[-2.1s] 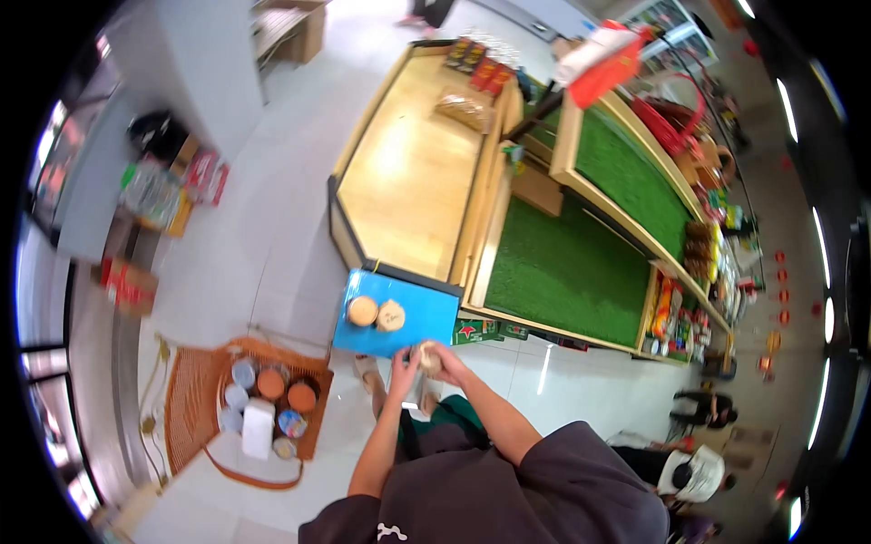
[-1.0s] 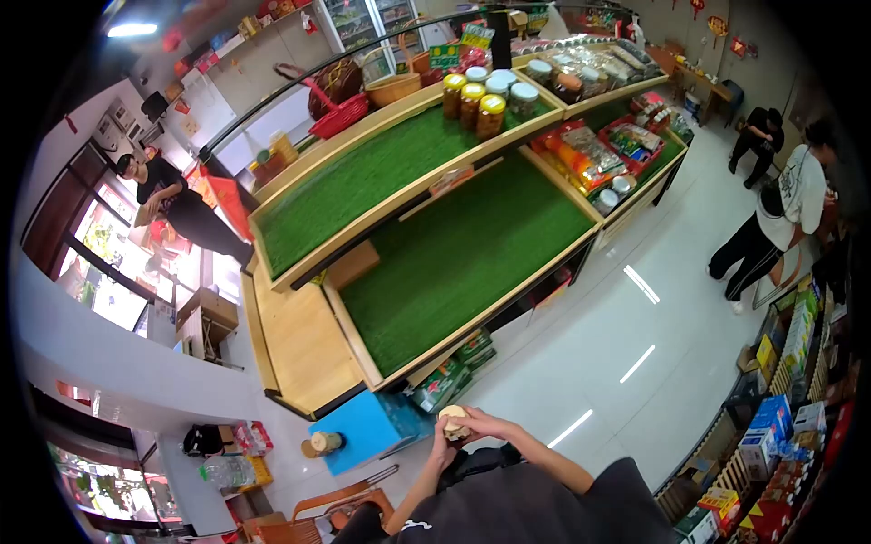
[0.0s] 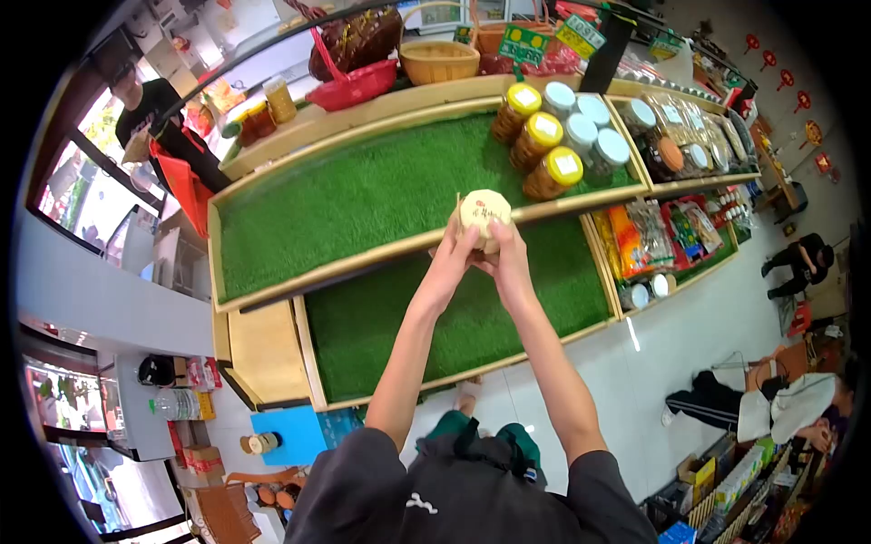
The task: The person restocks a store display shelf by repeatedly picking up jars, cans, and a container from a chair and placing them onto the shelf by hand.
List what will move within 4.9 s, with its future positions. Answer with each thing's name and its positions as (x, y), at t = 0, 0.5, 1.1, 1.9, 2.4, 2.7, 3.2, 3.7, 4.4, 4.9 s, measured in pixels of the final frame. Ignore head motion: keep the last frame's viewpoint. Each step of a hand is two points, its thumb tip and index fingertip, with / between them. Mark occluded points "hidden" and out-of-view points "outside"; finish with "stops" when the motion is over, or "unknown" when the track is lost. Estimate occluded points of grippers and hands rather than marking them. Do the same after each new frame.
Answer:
jar with cream paper-covered lid: (485, 218) (479, 117) (475, 113) (482, 123) (476, 116) (478, 121) (476, 115) (506, 163) (519, 180) (517, 185)
left hand: (476, 229)/(466, 210) (474, 115)/(473, 115) (470, 113)/(458, 121) (481, 123)/(460, 126) (470, 115)/(458, 126) (476, 119)/(467, 127) (474, 114)/(466, 122) (498, 161)/(492, 159) (510, 181)/(500, 173) (458, 261)/(441, 244)
right hand: (498, 223)/(485, 215) (490, 117)/(481, 122) (492, 118)/(479, 122) (498, 128)/(476, 130) (495, 131)/(483, 135) (499, 135)/(485, 133) (489, 128)/(481, 127) (511, 180)/(514, 174) (521, 206)/(531, 192) (496, 260)/(500, 247)

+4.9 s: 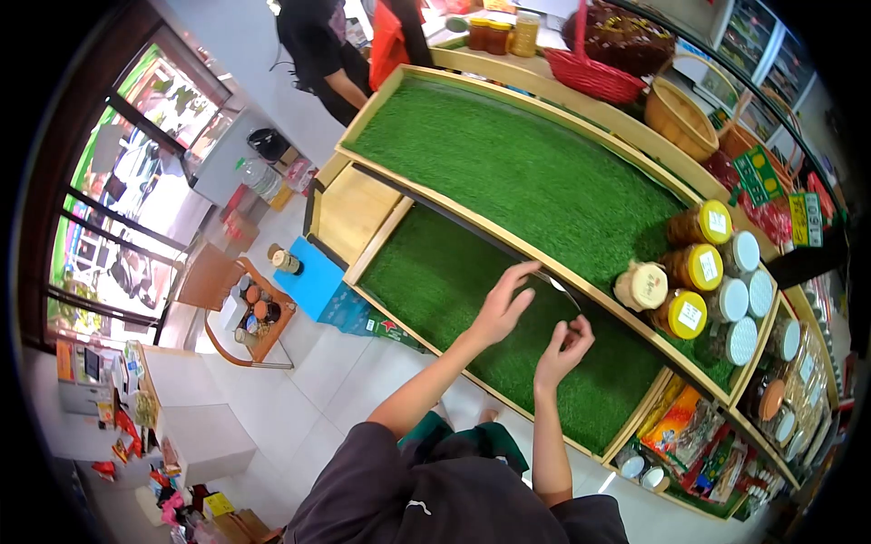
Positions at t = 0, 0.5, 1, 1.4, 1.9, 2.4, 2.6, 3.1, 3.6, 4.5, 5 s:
jar with cream paper-covered lid: (286, 261) (286, 261) (286, 261) (286, 261) (287, 261) (289, 288) (285, 307) (293, 357) (327, 412) (507, 325) (658, 219)
left hand: (530, 295)/(533, 268) (344, 427)/(348, 433) (300, 438)/(307, 440) (274, 357)/(281, 359) (273, 267)/(281, 271) (283, 280)/(292, 281) (285, 298)/(295, 301) (290, 347)/(301, 353) (327, 402)/(341, 403) (500, 342)/(505, 305) (657, 221)/(642, 216)
right hand: (562, 325)/(578, 319) (429, 373)/(436, 377) (355, 328)/(364, 330) (302, 288)/(316, 293) (281, 256)/(294, 253) (279, 280)/(288, 277) (273, 297)/(282, 295) (288, 350)/(298, 349) (317, 419)/(333, 413) (500, 329)/(515, 316) (661, 210)/(671, 214)

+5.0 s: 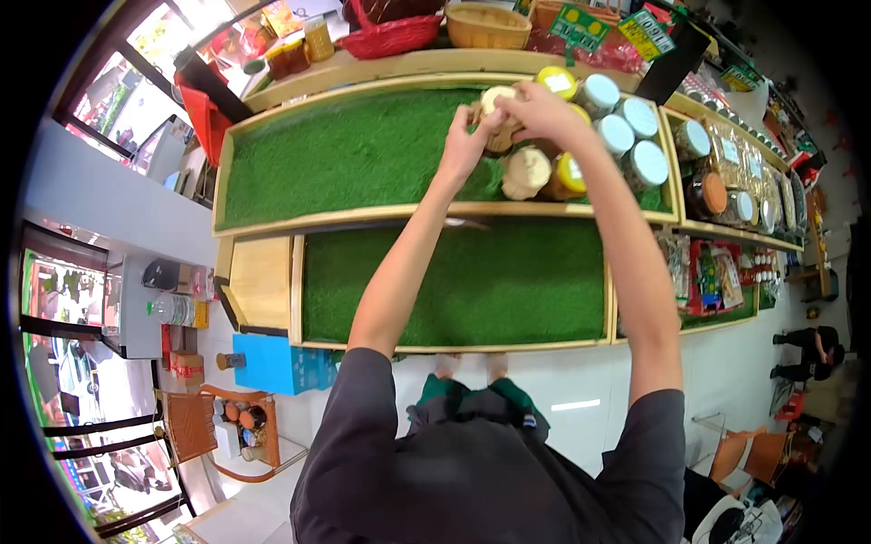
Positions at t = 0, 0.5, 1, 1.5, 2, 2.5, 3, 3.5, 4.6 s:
jar with cream paper-covered lid: (499, 112) (514, 118) (505, 125) (517, 132) stops
left hand: (498, 113)/(486, 119) (512, 119)/(508, 119) (500, 121)/(502, 121) (507, 120)/(513, 125) (483, 129)/(486, 129) (426, 277)/(420, 269) (417, 510)/(424, 510) (366, 485)/(372, 483) (226, 367)/(230, 365)
right hand: (496, 102)/(509, 101) (521, 110)/(516, 95) (515, 122)/(514, 110) (517, 124)/(521, 108) (574, 149)/(572, 132) (471, 337)/(470, 326) (475, 381)/(479, 377) (346, 419)/(350, 413) (243, 360)/(257, 362)

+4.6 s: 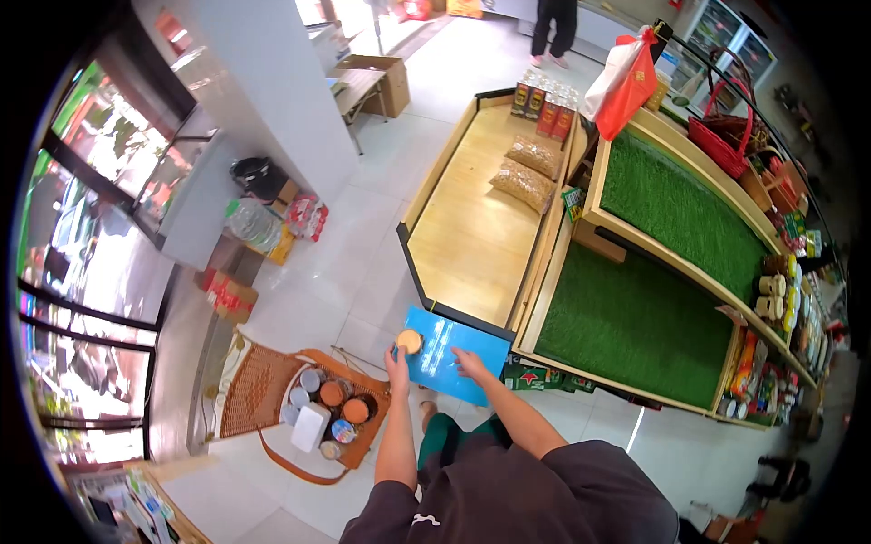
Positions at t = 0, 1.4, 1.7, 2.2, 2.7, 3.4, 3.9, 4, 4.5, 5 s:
clear jar with gold lid: (408, 343) (573, 452) (625, 479) (694, 449) (773, 380) (785, 319) stops
left hand: (401, 348)/(397, 345) (573, 450)/(572, 438) (626, 476)/(630, 462) (690, 452)/(691, 437) (768, 387)/(769, 370) (784, 344)/(779, 326) (709, 397)/(703, 393) (678, 416)/(671, 413) (555, 517)/(550, 515) (547, 543)/(545, 542)
right hand: (450, 351)/(453, 356) (573, 451)/(578, 446) (626, 481)/(623, 477) (699, 454)/(694, 449) (774, 386)/(770, 381) (789, 325)/(782, 321) (775, 348)/(776, 343) (752, 361)/(755, 355) (637, 422)/(637, 424) (578, 378)/(580, 353)

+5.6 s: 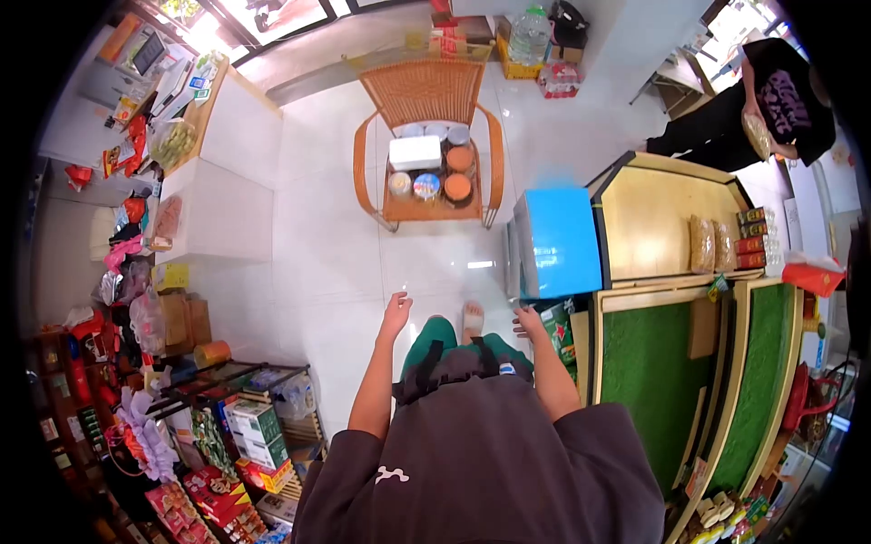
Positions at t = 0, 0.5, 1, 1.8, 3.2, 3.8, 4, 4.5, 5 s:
white rectangular container: (415, 152) (415, 152) (418, 154) (425, 164) (530, 416) (629, 434) (661, 444) (729, 474) (730, 475)
left hand: (409, 300)/(404, 294) (384, 176)/(387, 183) (411, 143)/(408, 141) (420, 157)/(422, 156) (543, 412)/(545, 398) (639, 428)/(636, 413) (670, 443)/(670, 424) (733, 480)/(735, 454) (735, 484)/(738, 459)
right hand: (515, 309)/(519, 309) (484, 208)/(482, 215) (422, 151)/(422, 161) (437, 151)/(435, 165) (523, 430)/(522, 418) (629, 448)/(624, 441) (659, 460)/(655, 454) (714, 501)/(715, 491) (695, 517)/(696, 509)

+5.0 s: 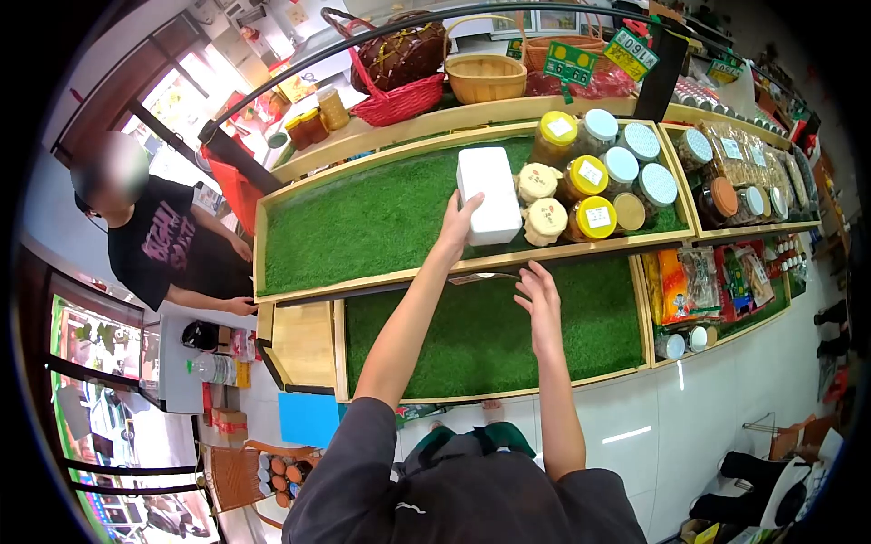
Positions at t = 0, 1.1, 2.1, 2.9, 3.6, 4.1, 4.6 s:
left hand: (480, 194)/(463, 193) (488, 199)/(474, 193) (270, 453)/(263, 448) (344, 542)/(349, 541) (295, 512)/(296, 515) (280, 500)/(288, 499) (272, 501)/(281, 502)
right hand: (529, 277)/(530, 264) (487, 237)/(525, 230) (330, 452)/(333, 444) (326, 471)/(335, 468) (295, 472)/(300, 465) (282, 498)/(288, 494) (281, 502)/(285, 495)

